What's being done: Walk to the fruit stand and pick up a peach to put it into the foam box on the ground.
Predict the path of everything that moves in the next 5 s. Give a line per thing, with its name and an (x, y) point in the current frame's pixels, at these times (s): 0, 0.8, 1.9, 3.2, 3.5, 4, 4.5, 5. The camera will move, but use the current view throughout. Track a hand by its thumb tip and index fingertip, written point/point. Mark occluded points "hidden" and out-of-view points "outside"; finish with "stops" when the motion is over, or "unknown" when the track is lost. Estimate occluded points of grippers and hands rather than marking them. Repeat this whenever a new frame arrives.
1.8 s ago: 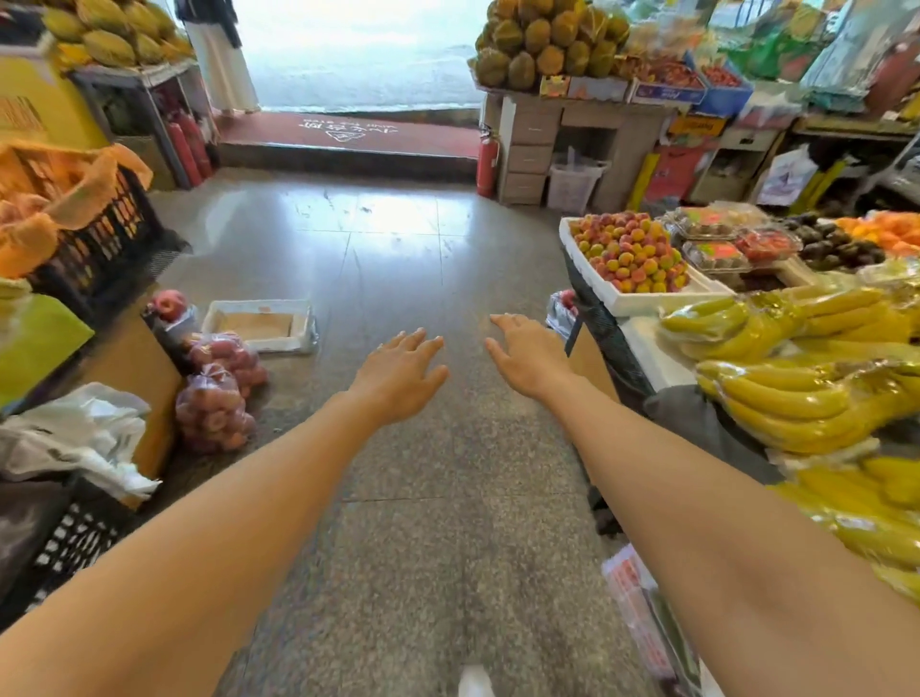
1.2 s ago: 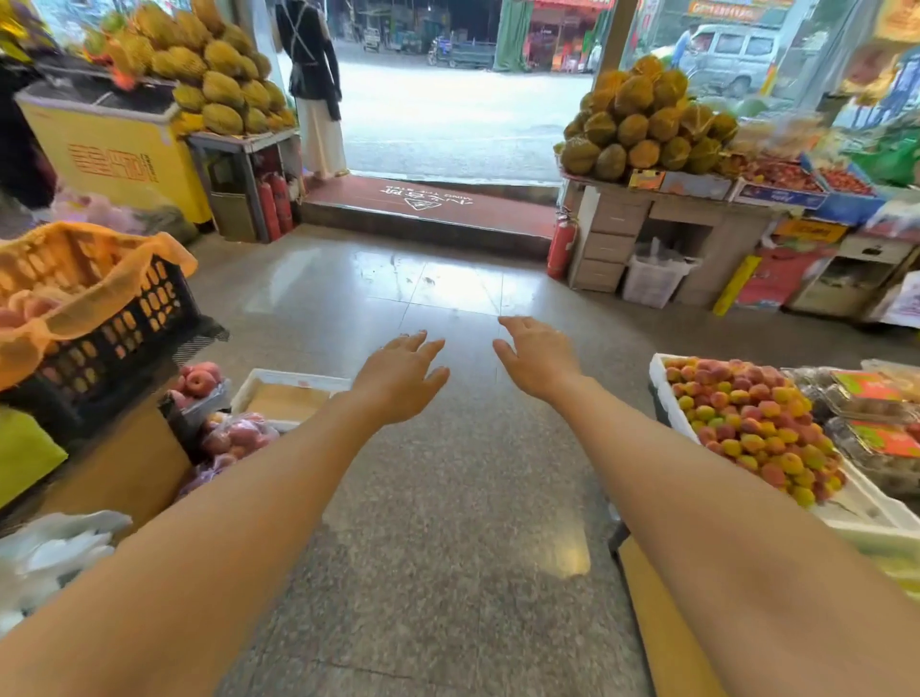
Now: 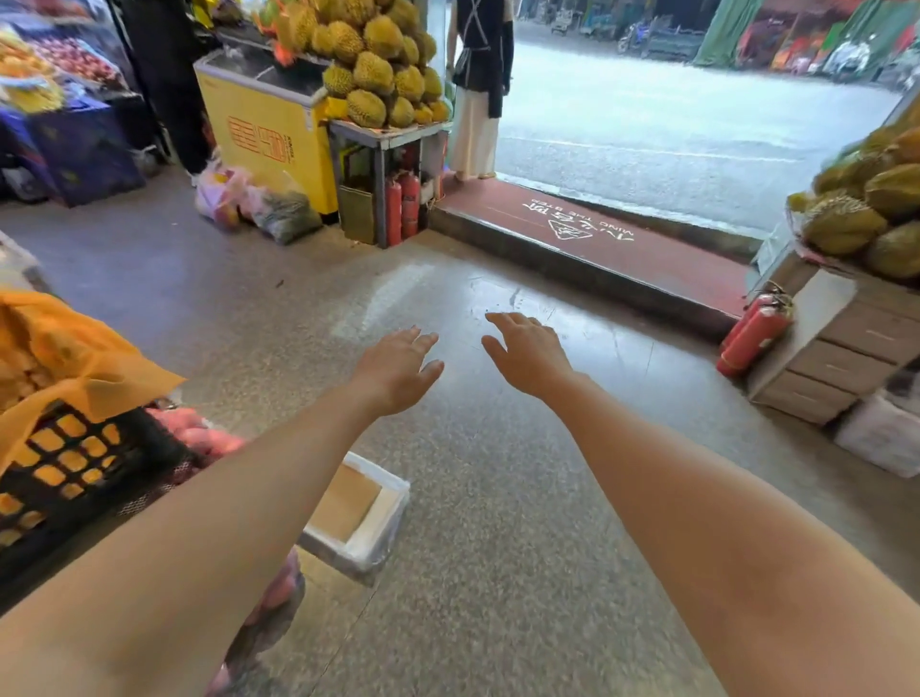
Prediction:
left hand: (441, 360)/(433, 328) (309, 235)/(297, 222) (25, 379)/outside outside outside outside outside outside
right hand: (487, 334)/(489, 312) (324, 213)/(319, 204) outside outside outside outside outside outside

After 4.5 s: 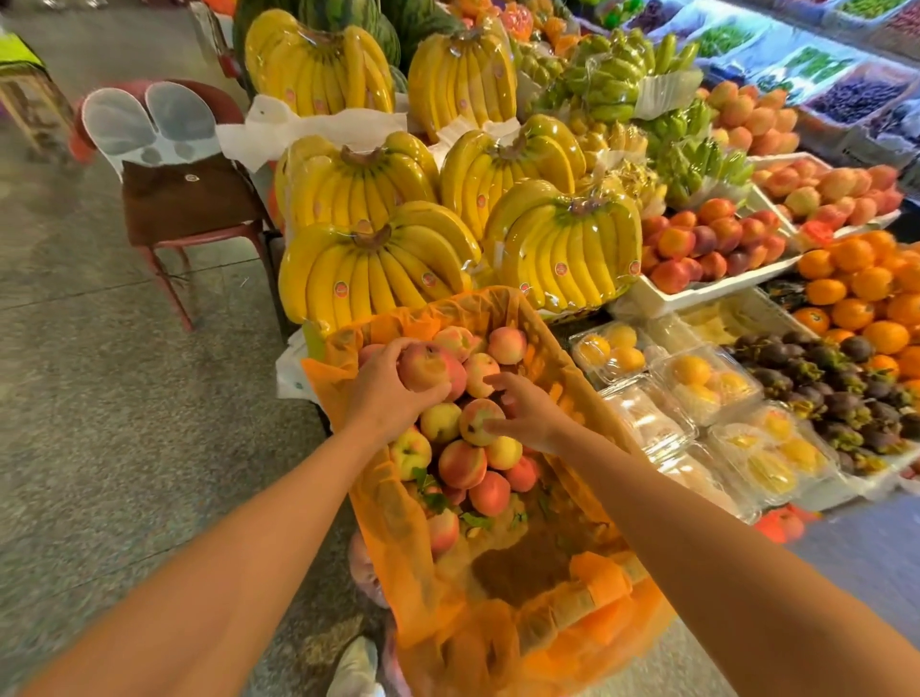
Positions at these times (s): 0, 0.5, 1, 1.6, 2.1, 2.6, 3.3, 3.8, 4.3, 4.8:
red and yellow peach: (424, 366) (408, 374) (467, 380) (570, 548) outside outside outside outside outside outside
left hand: (450, 382)/(421, 342) (432, 394)/(410, 351) (479, 415)/(466, 361) (489, 569)/(469, 570) outside/(470, 652) outside outside outside outside outside
right hand: (482, 422)/(485, 379) (468, 442)/(477, 391) (449, 398)/(466, 358) (553, 569)/(559, 510) outside outside outside outside outside outside

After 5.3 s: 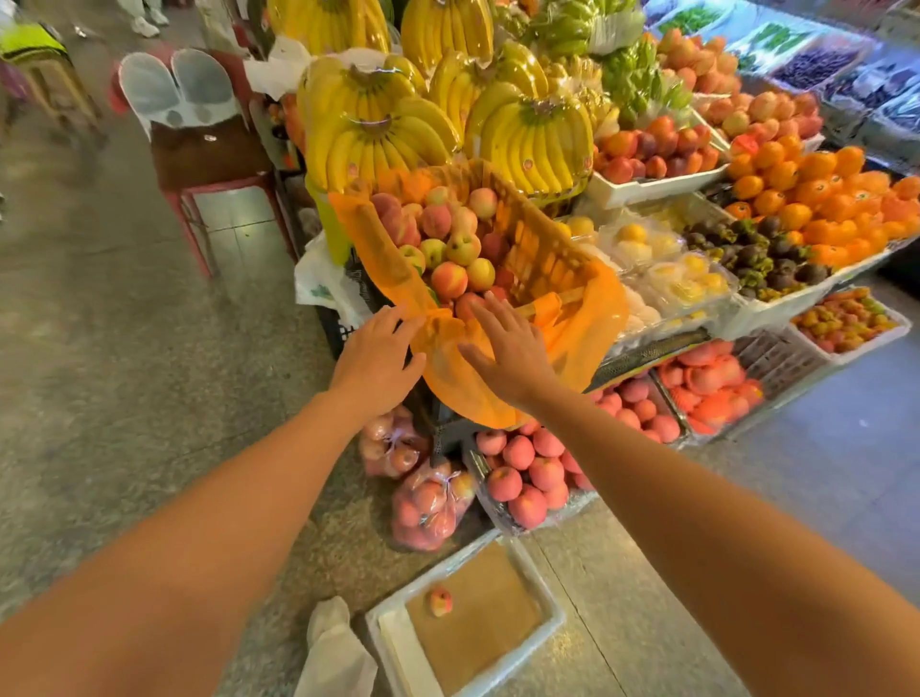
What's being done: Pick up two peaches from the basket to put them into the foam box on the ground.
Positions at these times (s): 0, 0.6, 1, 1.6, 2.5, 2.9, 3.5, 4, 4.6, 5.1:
yellow-green peach with dark stem: (463, 249) (463, 249) (463, 249) (462, 250) (484, 214) (492, 207) (514, 208) (537, 211) (616, 244) (599, 409)
red-orange peach: (401, 227) (401, 227) (401, 227) (401, 227) (438, 202) (454, 207) (473, 210) (491, 217) (547, 241) (533, 399)
left hand: (423, 349)/(422, 310) (404, 250)/(400, 237) (411, 243)/(398, 231) (420, 236)/(397, 212) (456, 211)/(440, 190) (464, 229)/(469, 188) (482, 221)/(478, 199) (508, 219)/(501, 215) (587, 243)/(531, 225) (572, 417)/(536, 387)
right hand: (462, 341)/(470, 302) (465, 253)/(474, 256) (466, 251)/(475, 226) (451, 259)/(459, 229) (484, 207)/(479, 209) (484, 220)/(489, 191) (508, 205)/(511, 196) (532, 216)/(537, 204) (617, 253)/(607, 233) (593, 420)/(598, 398)

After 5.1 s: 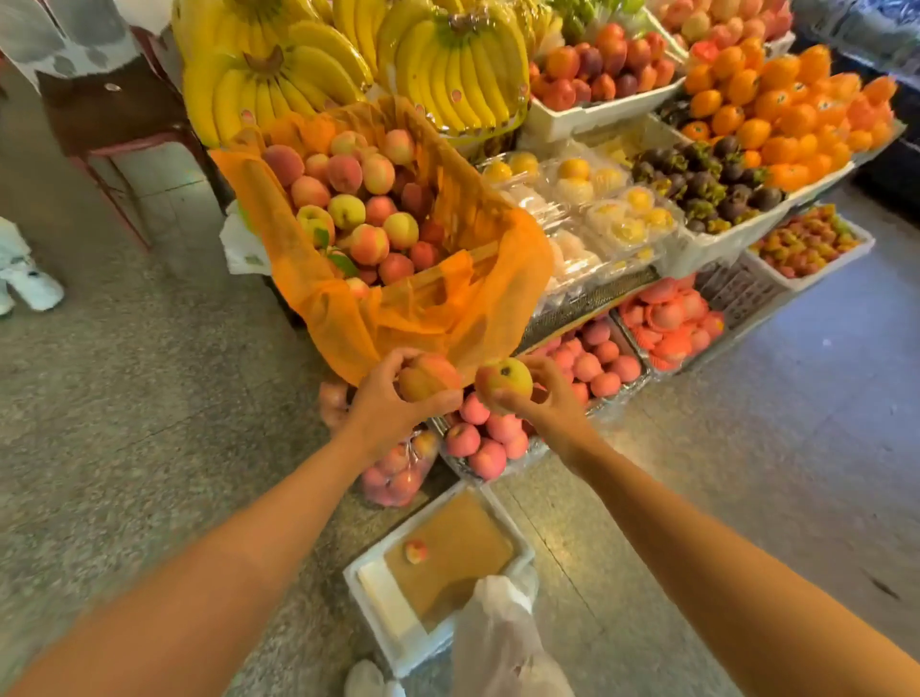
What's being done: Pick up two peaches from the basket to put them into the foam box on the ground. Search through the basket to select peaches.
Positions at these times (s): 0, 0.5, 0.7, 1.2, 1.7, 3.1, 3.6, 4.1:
yellow-green peach with dark stem: (505, 382) (459, 531) (456, 544) (448, 554) (438, 556) stops
red-orange peach: (428, 379) (383, 545) (392, 561) (413, 576) (412, 578) (400, 579) (400, 579) hidden
left hand: (463, 399)/(434, 365) (407, 560)/(381, 539) (408, 574)/(386, 556) (426, 583)/(408, 569) (420, 584)/(405, 569) (352, 367)/(334, 338) (304, 278)/(323, 274) (314, 230)/(310, 235)
right hand: (495, 396)/(509, 368) (444, 547)/(466, 523) (442, 558)/(461, 536) (442, 564)/(453, 542) (435, 567)/(443, 544) (397, 347)/(402, 313) (368, 272)/(379, 298) (387, 233)/(399, 240)

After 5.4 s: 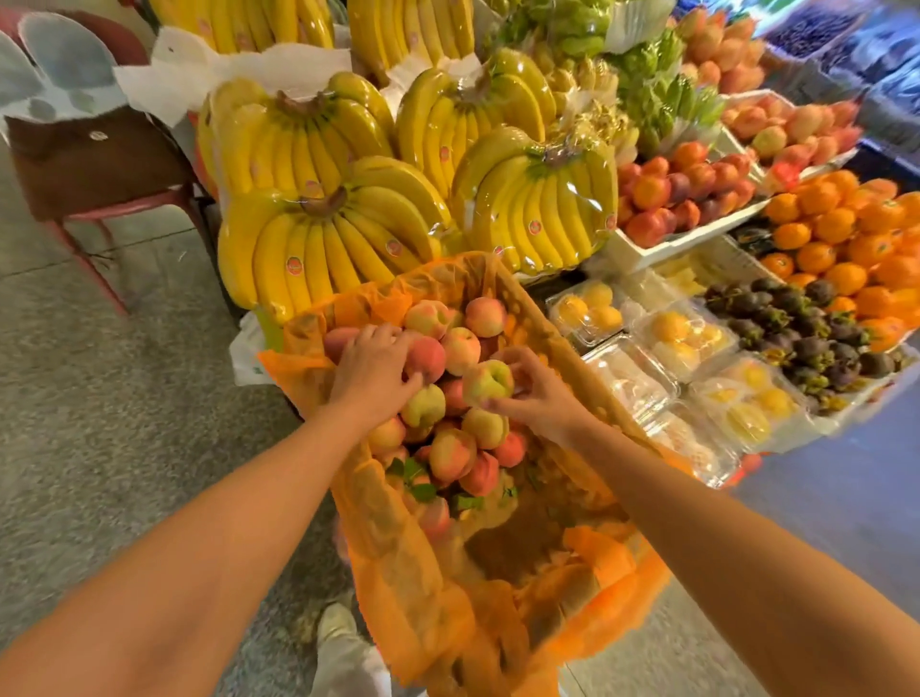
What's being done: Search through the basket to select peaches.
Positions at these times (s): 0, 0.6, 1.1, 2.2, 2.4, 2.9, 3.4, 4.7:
yellow-green peach with red blush: (489, 382) (506, 393) (520, 391) (494, 487) (507, 518) (503, 558) stops
pink-red peach: (423, 358) (440, 356) (457, 376) (424, 429) (422, 422) (422, 426) (431, 430) (458, 560)
left hand: (421, 368)/(418, 333) (461, 361)/(434, 336) (448, 372)/(461, 359) (453, 454)/(425, 402) (448, 450)/(424, 401) (440, 452)/(418, 397) (450, 456)/(433, 400) (412, 436)/(405, 435)
right hand: (477, 403)/(488, 362) (494, 408)/(508, 369) (525, 391)/(517, 376) (503, 504)/(489, 457) (511, 521)/(495, 496) (517, 569)/(479, 542) (468, 417)/(452, 430) (470, 482)/(469, 469)

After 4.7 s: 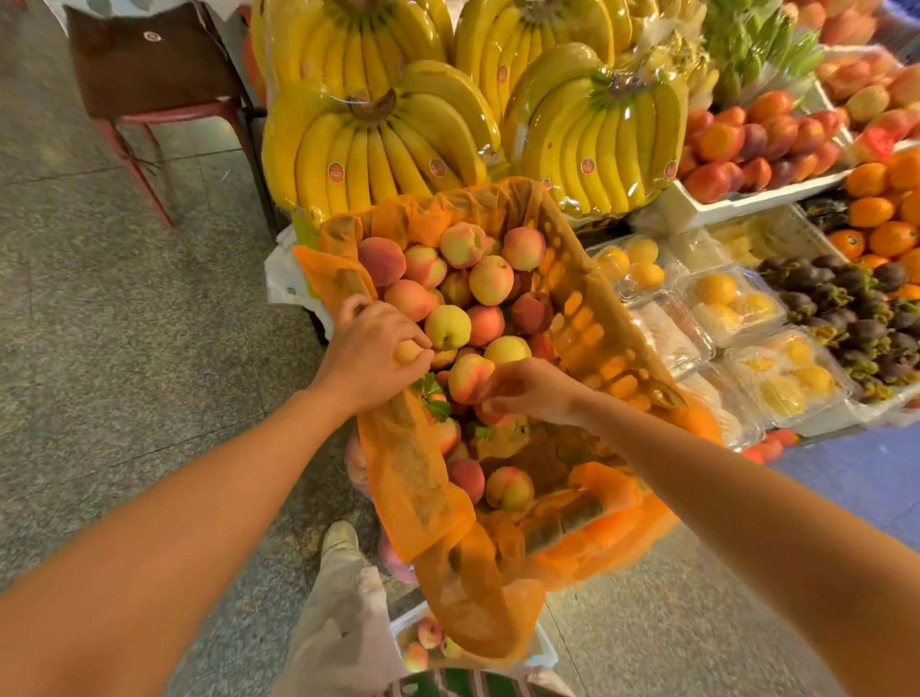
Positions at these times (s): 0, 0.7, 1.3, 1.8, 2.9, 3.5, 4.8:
orange-red and yellow peach: (470, 378) (477, 367) (530, 314) (551, 319) (580, 322) (551, 439) (563, 459)
pale green peach: (447, 326) (455, 324) (469, 287) (486, 298) (476, 303) (469, 339) (491, 353)
left hand: (434, 348)/(427, 348) (459, 344)/(458, 296) (478, 306)/(466, 255) (499, 276)/(503, 283) (502, 299)/(497, 269) (494, 365)/(480, 308) (510, 385)/(495, 327)
right hand: (484, 404)/(484, 394) (471, 391)/(481, 344) (522, 322)/(531, 303) (546, 321)/(537, 297) (598, 308)/(553, 299) (557, 443)/(537, 399) (503, 328)/(480, 344)

